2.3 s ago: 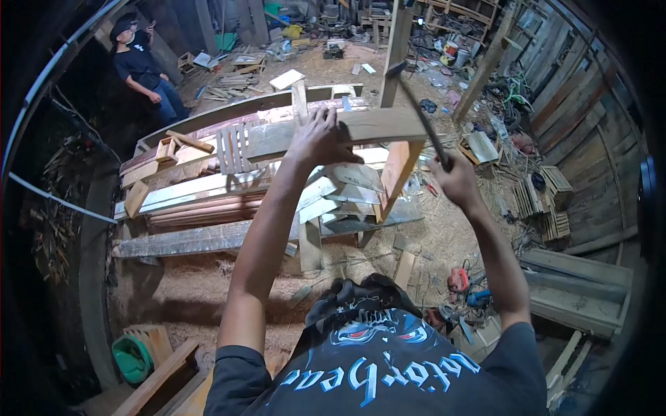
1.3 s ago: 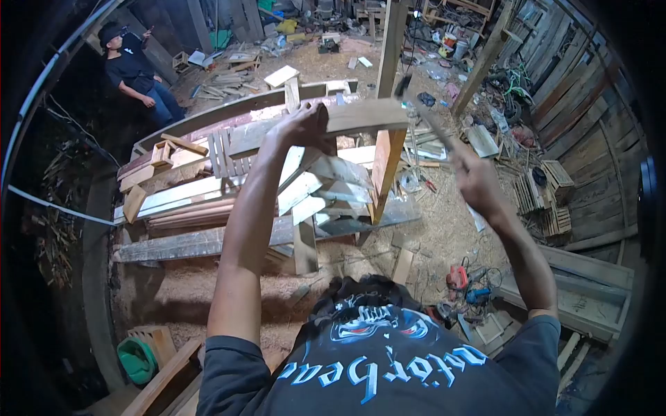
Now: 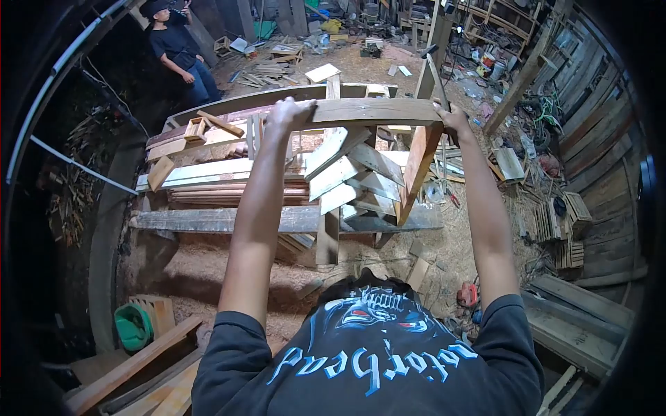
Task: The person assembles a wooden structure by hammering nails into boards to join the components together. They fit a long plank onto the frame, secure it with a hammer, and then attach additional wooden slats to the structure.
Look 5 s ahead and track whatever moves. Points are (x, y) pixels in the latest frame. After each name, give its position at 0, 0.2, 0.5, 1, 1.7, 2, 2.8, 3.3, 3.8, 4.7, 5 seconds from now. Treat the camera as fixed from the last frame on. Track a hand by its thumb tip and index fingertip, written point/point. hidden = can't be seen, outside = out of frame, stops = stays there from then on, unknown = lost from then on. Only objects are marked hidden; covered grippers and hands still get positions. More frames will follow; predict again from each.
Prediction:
wooden frame with herringbone slats: (366, 161) (365, 164) (366, 167) (368, 171) (367, 164) (371, 156) (365, 137) (366, 147) (362, 188) stops
wooden-handled hammer: (436, 78) (447, 88) (450, 94) (458, 105) (451, 119) (446, 137) hidden hidden (410, 178) (407, 202) (407, 201)
left hand: (314, 101)/(293, 104) (300, 98)/(283, 110) (298, 106)/(291, 115) (293, 116)/(296, 124) (275, 122)/(286, 119) (340, 162)/(329, 131) (331, 126)/(328, 117) (338, 115)/(330, 118) (335, 173)/(329, 174) (335, 204)/(331, 197) (334, 204)/(333, 200)
right hand: (432, 104)/(432, 101) (436, 106)/(436, 108) (441, 112)/(442, 117) (450, 121)/(448, 131) (445, 139)/(438, 139) (431, 139)/(425, 136) (415, 136)/(408, 138) (414, 142)/(407, 145) (403, 184)/(397, 189) (400, 225)/(412, 222) (405, 220)/(414, 218)

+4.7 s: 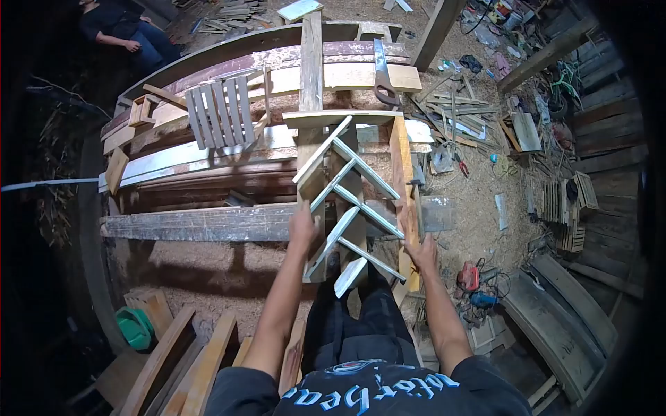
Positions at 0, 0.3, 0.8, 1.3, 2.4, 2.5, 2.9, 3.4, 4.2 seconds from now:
wooden frame with herringbone slats: (356, 196) (360, 195) (383, 192) (387, 191) (386, 184) (386, 184) (394, 193) stops
wooden-handled hammer: (417, 208) (417, 207) (440, 208) (442, 211) (464, 245) (464, 248) (465, 261) (452, 305) (408, 303)
left hand: (318, 215)/(311, 204) (316, 213)/(315, 207) (350, 205)/(347, 200) (353, 217)/(345, 207) (393, 269)/(386, 257) (395, 274)/(387, 260) (375, 297)/(369, 287) (348, 329)/(347, 321) (329, 331)/(330, 334)
right hand: (406, 241)/(422, 236) (412, 235)/(425, 232) (438, 234)/(448, 236) (446, 233)/(455, 232) (453, 261)/(448, 266) (452, 260)/(446, 265) (455, 274)/(451, 275) (439, 316)/(434, 320) (403, 323)/(409, 317)

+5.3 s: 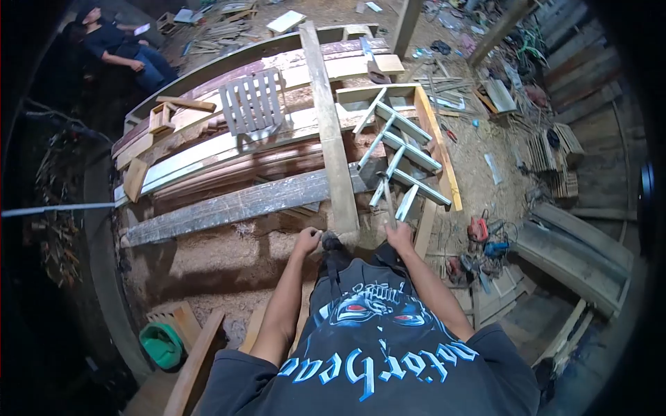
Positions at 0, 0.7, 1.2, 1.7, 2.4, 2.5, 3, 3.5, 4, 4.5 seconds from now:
wooden frame with herringbone slats: (403, 146) (403, 146) (401, 148) (402, 146) (410, 129) (412, 127) (398, 122) (380, 135) (383, 136) (377, 135)
wooden-handled hammer: (388, 200) (472, 172) (448, 156) (446, 152) (456, 147) (456, 144) (439, 126) (417, 136) (432, 162) (451, 199)
left hand: (321, 231)/(319, 233) (406, 192)/(401, 194) (450, 158)/(442, 151) (450, 153)/(439, 152) (441, 142)/(425, 140) (437, 140)/(423, 139) (401, 133)/(398, 130) (371, 142)/(371, 141) (386, 188)/(386, 185) (384, 196)/(389, 192)
right hand: (385, 220)/(391, 225) (466, 182)/(466, 186) (445, 167)/(443, 170) (446, 166)/(442, 171) (451, 156)/(445, 160) (450, 154)/(445, 156) (429, 146)/(427, 147) (406, 157)/(403, 157) (426, 182)/(422, 176) (450, 216)/(446, 215)

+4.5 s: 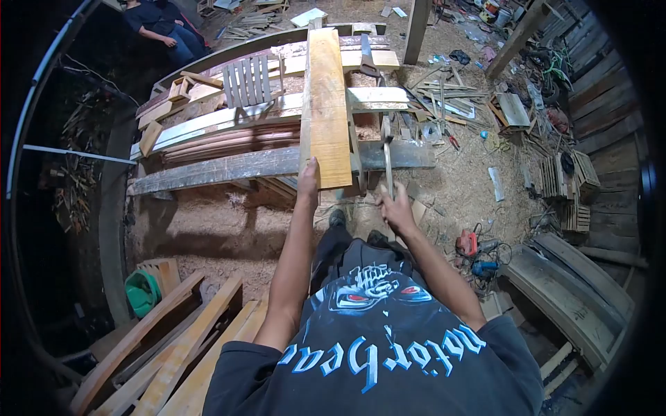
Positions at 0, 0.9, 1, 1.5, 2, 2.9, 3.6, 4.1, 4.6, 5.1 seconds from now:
wooden frame with herringbone slats: (330, 109) (332, 108) (333, 109) (333, 108) (332, 111) (336, 110) (332, 111) (320, 109) (319, 113) (315, 114)
wooden-handled hammer: (388, 172) (381, 206) (395, 205) (376, 207) (382, 204) (379, 202) (370, 153) (370, 158) (376, 159) (369, 156)
left hand: (313, 157)/(324, 157) (312, 154)/(319, 155) (314, 153)/(322, 155) (316, 153)/(325, 156) (323, 155)/(326, 161) (328, 153)/(328, 160) (324, 163)/(321, 164) (331, 172)/(324, 166) stops
right hand: (384, 188)/(383, 189) (384, 221)/(381, 223) (390, 217)/(387, 218) (376, 224)/(372, 226) (384, 221)/(378, 220) (377, 223)/(374, 222) (353, 165)/(366, 165) (354, 167)/(362, 172) stops

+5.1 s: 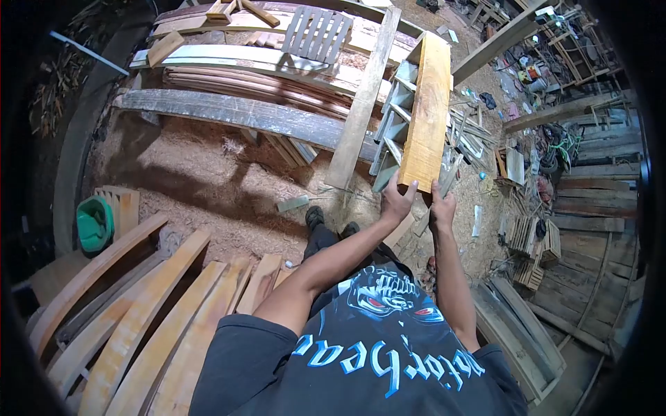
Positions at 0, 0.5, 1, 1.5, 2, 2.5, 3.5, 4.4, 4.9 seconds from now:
wooden frame with herringbone slats: (420, 114) (421, 115) (424, 116) (425, 113) (424, 111) (423, 111) (422, 112) (433, 112) (434, 114)
left hand: (414, 181)/(405, 168) (415, 183)/(402, 167) (414, 183)/(405, 168) (417, 183)/(405, 170) (416, 184)/(402, 166) (415, 184)/(397, 167) (412, 177)/(406, 166) (402, 168)/(395, 162) (398, 166)/(392, 163)

